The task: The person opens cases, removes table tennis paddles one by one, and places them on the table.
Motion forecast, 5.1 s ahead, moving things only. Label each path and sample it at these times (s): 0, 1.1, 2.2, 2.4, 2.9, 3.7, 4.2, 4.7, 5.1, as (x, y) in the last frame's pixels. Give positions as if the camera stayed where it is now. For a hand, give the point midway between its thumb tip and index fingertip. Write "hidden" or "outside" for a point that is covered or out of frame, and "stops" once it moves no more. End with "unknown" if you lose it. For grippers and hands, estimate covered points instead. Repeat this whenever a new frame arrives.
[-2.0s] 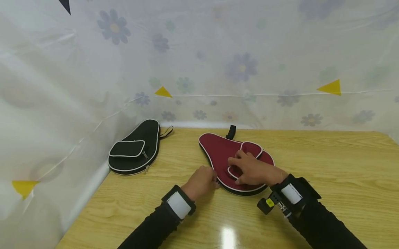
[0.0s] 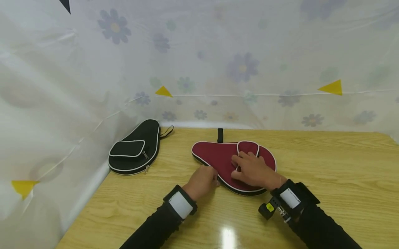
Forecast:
maroon paddle case with white piping: (233, 160) (234, 160) (234, 160) (235, 159) (235, 157) (237, 156) (238, 151) stops
right hand: (239, 171) (244, 167) (244, 159) (244, 159) (245, 157) (247, 154) (227, 161) (221, 165) (223, 166)

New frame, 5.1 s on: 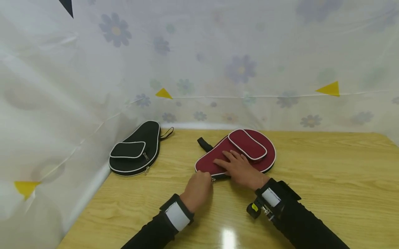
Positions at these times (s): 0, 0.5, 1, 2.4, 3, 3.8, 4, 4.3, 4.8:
left hand: (211, 183) (211, 187) (211, 191) (223, 198) (227, 202) (222, 202) (220, 201) (216, 198) (213, 190)
right hand: (222, 166) (220, 166) (220, 167) (224, 164) (227, 167) (230, 170) stops

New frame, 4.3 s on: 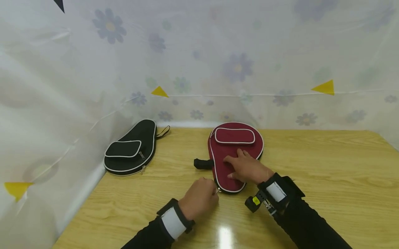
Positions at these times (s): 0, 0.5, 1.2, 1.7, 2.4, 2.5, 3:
maroon paddle case with white piping: (234, 152) (235, 152) (234, 153) (233, 151) (228, 145) (225, 143) (211, 151)
left hand: (213, 197) (210, 189) (213, 191) (240, 174) (228, 159) (224, 157) (211, 148)
right hand: (228, 170) (228, 170) (227, 170) (237, 155) (251, 139) (244, 145) (226, 162)

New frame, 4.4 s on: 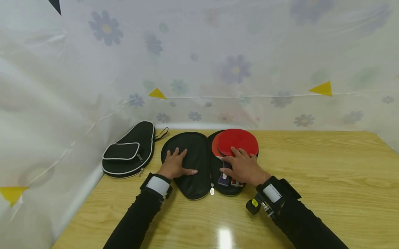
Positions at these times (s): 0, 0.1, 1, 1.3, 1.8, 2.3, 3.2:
red paddle with striped handle: (238, 147) (238, 147) (243, 147) (244, 148) (252, 149) (281, 146) (300, 156)
right hand: (225, 165) (224, 165) (232, 164) (245, 168) (258, 165) (286, 164) (307, 179)

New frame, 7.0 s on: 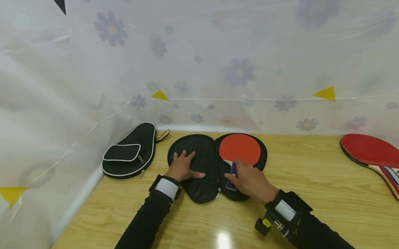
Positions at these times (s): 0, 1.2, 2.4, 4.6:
orange paddle with purple handle: (239, 154) (254, 146) (296, 155) hidden
right hand: (234, 172) (256, 163) (298, 172) unknown

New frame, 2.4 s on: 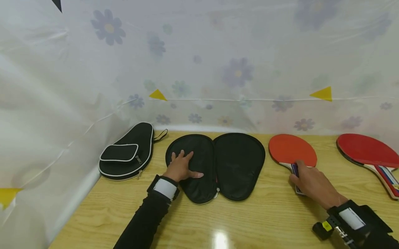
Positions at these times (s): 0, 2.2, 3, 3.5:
orange paddle with purple handle: (294, 155) hidden (320, 156) (320, 156)

